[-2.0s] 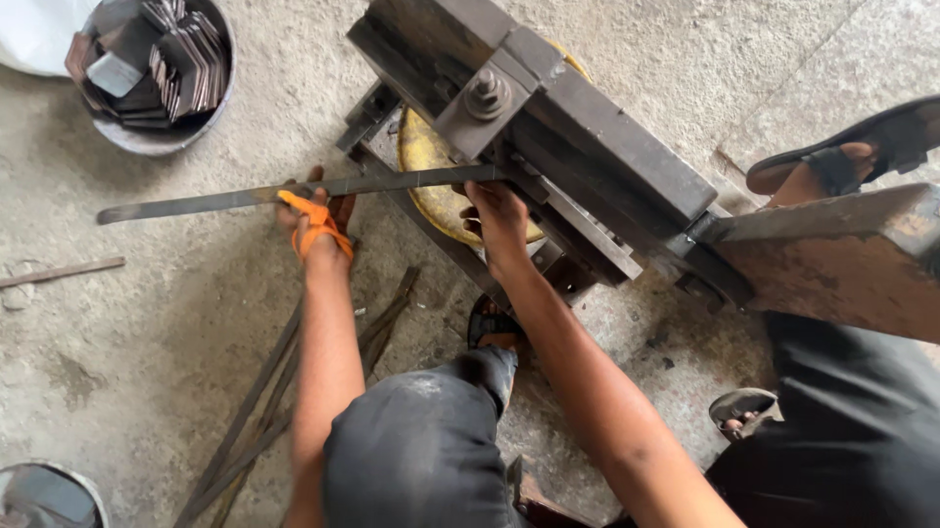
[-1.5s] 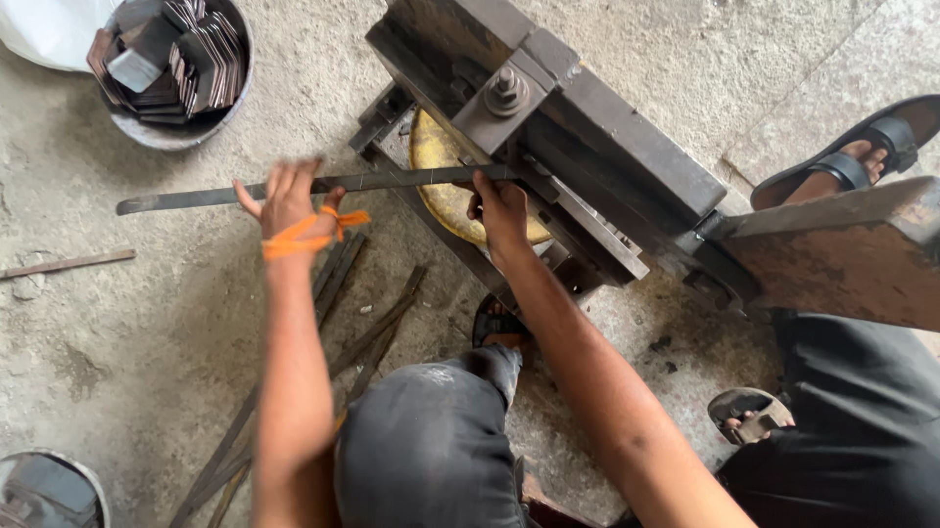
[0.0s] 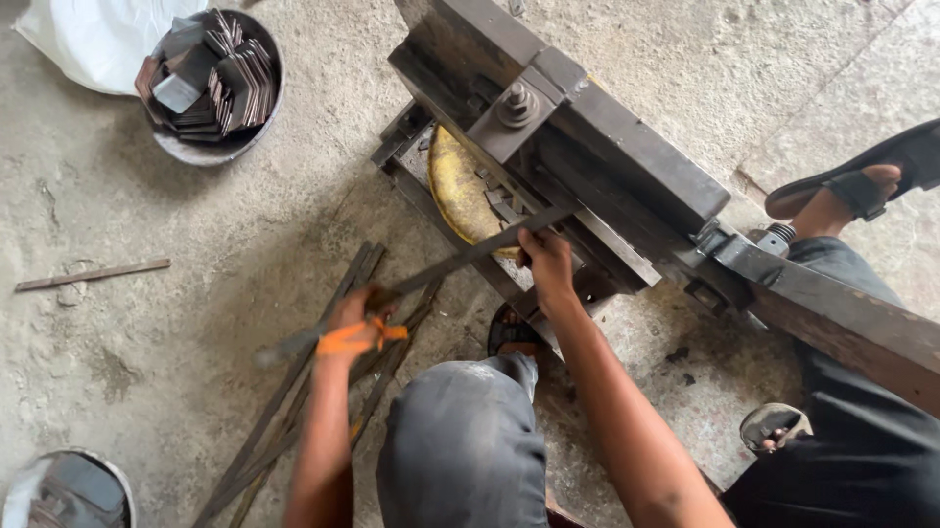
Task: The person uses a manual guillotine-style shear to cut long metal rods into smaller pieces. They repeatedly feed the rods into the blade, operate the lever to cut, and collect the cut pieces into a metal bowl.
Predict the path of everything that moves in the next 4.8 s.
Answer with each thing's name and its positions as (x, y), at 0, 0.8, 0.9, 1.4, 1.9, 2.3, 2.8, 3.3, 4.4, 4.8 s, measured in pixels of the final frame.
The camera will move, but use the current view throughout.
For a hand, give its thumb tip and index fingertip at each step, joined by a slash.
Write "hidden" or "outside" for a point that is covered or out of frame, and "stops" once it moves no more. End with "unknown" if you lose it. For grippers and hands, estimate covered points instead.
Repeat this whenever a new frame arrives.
flat dark metal strip: (416, 282) (450, 336) (447, 335) (441, 343) (426, 350) (419, 351) (432, 277) (409, 219) (383, 202) (364, 204)
left hand: (387, 309)/(384, 288) (438, 371)/(431, 334) (440, 368)/(430, 332) (448, 359)/(436, 325) (438, 355)/(429, 320) (430, 360)/(423, 326) (408, 298)/(406, 274) (398, 233)/(407, 208) (394, 215)/(403, 191) (387, 216)/(391, 196)
right hand: (520, 228)/(515, 237) (548, 230)/(543, 211) (545, 228)/(541, 211) (538, 223)/(538, 210) (536, 224)/(536, 209) (530, 226)/(525, 217) (540, 243)/(540, 237) (528, 223)/(527, 218) (525, 198)/(520, 196) (520, 195)/(517, 193)

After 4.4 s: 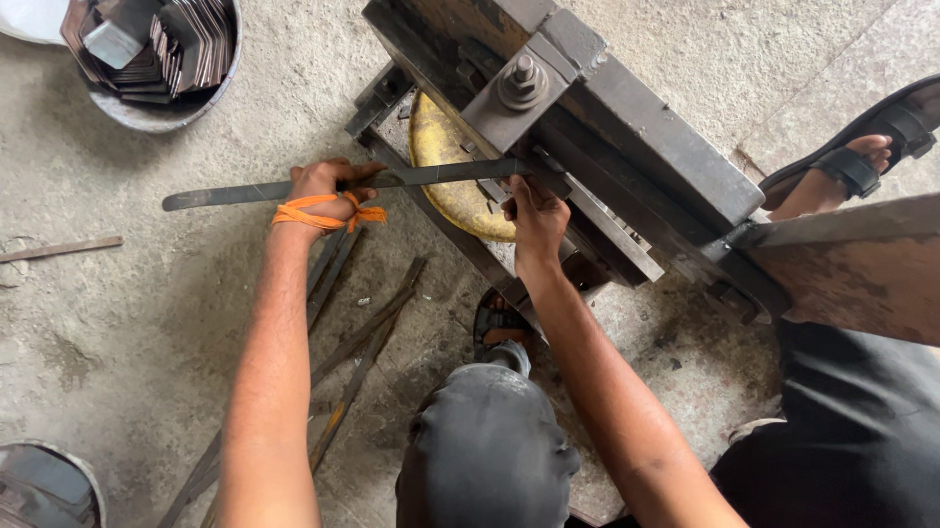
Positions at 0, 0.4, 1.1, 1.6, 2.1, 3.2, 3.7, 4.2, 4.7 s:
flat dark metal strip: (360, 182) (339, 184) (438, 310) (445, 315) (444, 315) (428, 292) (412, 207) (393, 175) (389, 168)
left hand: (373, 196)/(382, 169) (365, 197)/(369, 174) (390, 366)/(386, 334) (425, 362)/(416, 326) (431, 358)/(419, 324) (396, 335)/(393, 304) (394, 224)/(396, 202) (379, 192)/(383, 167) (378, 184)/(380, 157)
right hand: (517, 179)/(512, 176) (513, 176)/(509, 174) (546, 216)/(541, 213) (543, 210)/(541, 193) (540, 206)/(537, 193) (526, 229)/(523, 223) (527, 206)/(530, 195) (514, 181)/(512, 177) (509, 177)/(507, 175)

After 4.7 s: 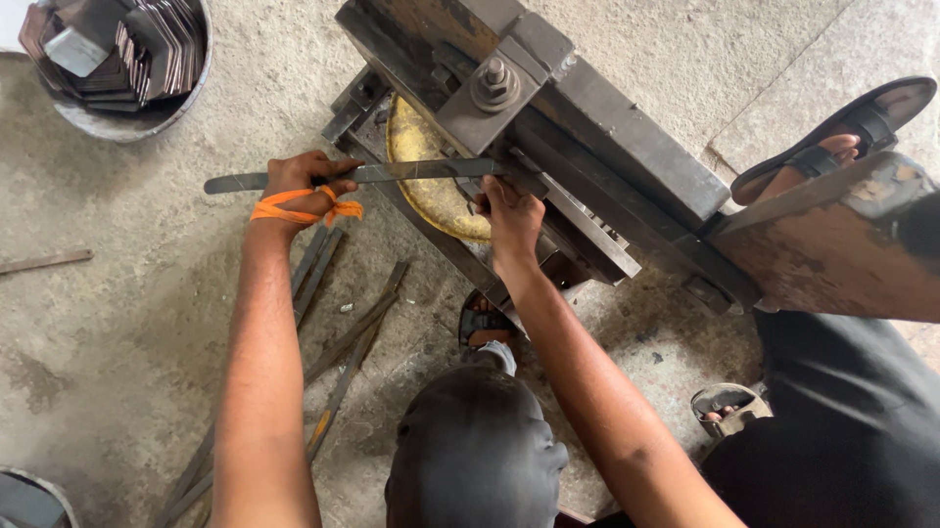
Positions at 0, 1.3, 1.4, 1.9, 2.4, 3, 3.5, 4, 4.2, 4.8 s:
flat dark metal strip: (367, 173) (352, 172) (351, 173) (329, 176) (357, 202) (432, 294) stops
left hand: (356, 189)/(358, 162) (348, 188)/(341, 165) (348, 187)/(341, 166) (339, 184)/(340, 160) (355, 216)/(360, 183) (421, 308)/(418, 267) (422, 326)/(428, 300) (435, 318)/(436, 286) (436, 314)/(437, 280) (420, 325)/(426, 293)
right hand: (488, 179)/(486, 177) (478, 168)/(469, 168) (477, 167)/(468, 170) (470, 163)/(459, 165) (478, 175)/(467, 180) (514, 199)/(505, 203) (528, 212)/(522, 220) (516, 212)/(515, 197) (514, 205)/(512, 194) (516, 222)/(513, 215)

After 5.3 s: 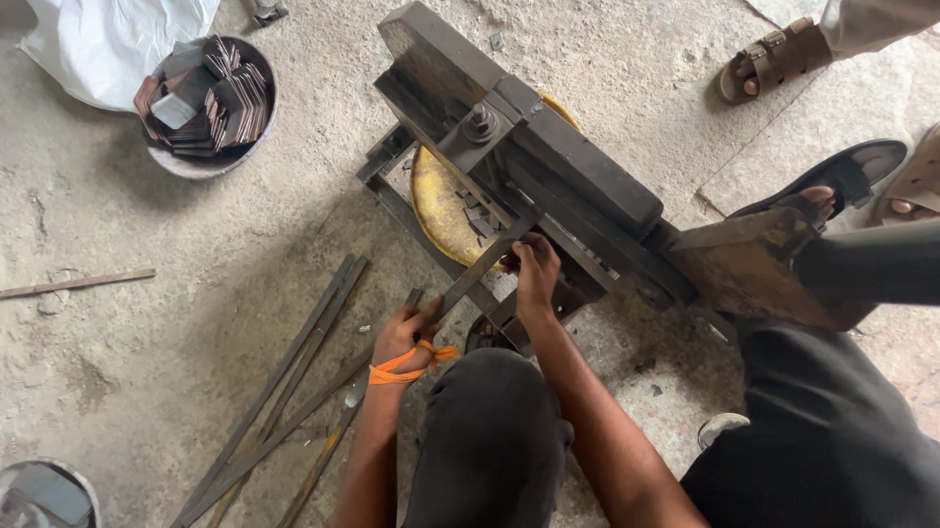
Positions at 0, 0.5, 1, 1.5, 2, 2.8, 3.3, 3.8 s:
flat dark metal strip: (444, 305) (442, 305) (439, 308) (440, 304) (435, 310) (430, 281) (422, 221) (414, 208)
left hand: (436, 329)/(439, 299) (437, 326)/(441, 296) (442, 320)/(445, 289) (443, 314)/(442, 285) (443, 315)/(444, 283) (420, 300)/(407, 280) (417, 231)/(418, 219) (419, 217)/(417, 204)
right hand: (517, 241)/(514, 236) (515, 236)/(512, 233) (514, 229)/(512, 228) (512, 223)/(509, 224) (513, 224)/(510, 225) (515, 244)/(515, 248) (506, 227)/(508, 221) (502, 214)/(504, 214)

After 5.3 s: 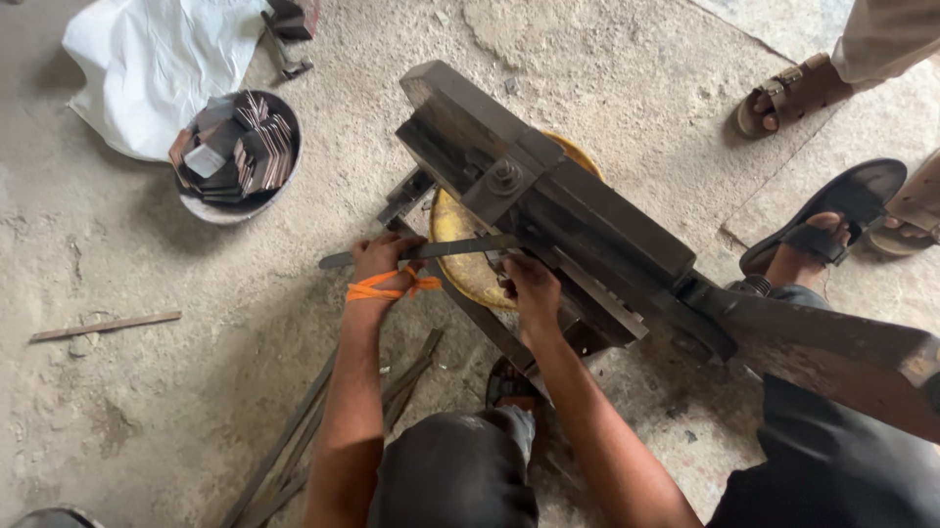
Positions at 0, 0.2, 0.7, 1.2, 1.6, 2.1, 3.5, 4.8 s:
flat dark metal strip: (421, 251) (421, 250) (437, 285) (476, 344) (481, 347) (479, 337) (475, 309) (459, 250)
left hand: (427, 263)/(423, 242) (424, 266)/(415, 245) (428, 300)/(428, 282) (464, 372)/(459, 340) (484, 368)/(481, 334) (486, 352)/(482, 321) (445, 331)/(438, 307) (442, 263)/(443, 243)
right hand: (510, 263)/(508, 257) (508, 266)/(504, 263) (498, 272)/(496, 272) (526, 298)/(525, 302) (542, 290)/(538, 282) (537, 277)/(536, 266) (531, 293)/(531, 292) (518, 256)/(517, 254)

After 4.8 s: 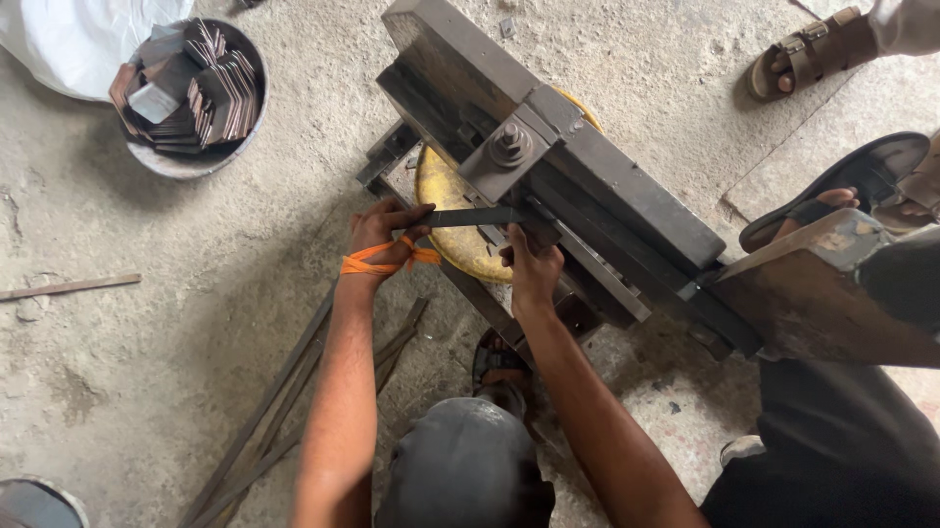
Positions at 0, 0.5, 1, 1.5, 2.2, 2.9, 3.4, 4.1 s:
flat dark metal strip: (448, 219) (446, 213) (443, 240) (495, 302) (488, 293) (482, 285) (485, 286) (510, 255)
left hand: (429, 233)/(431, 210) (428, 226)/(428, 204) (428, 259)/(430, 235) (482, 335)/(480, 301) (498, 299)/(492, 265) (492, 293)/(487, 262) (495, 298)/(486, 263) (462, 256)/(459, 251)
right hand: (512, 227)/(511, 224) (513, 225)/(512, 222) (510, 230)/(509, 228) (545, 268)/(543, 261) (535, 250)/(531, 243) (531, 246)/(526, 240) (516, 259)/(512, 254) (536, 260)/(533, 255)

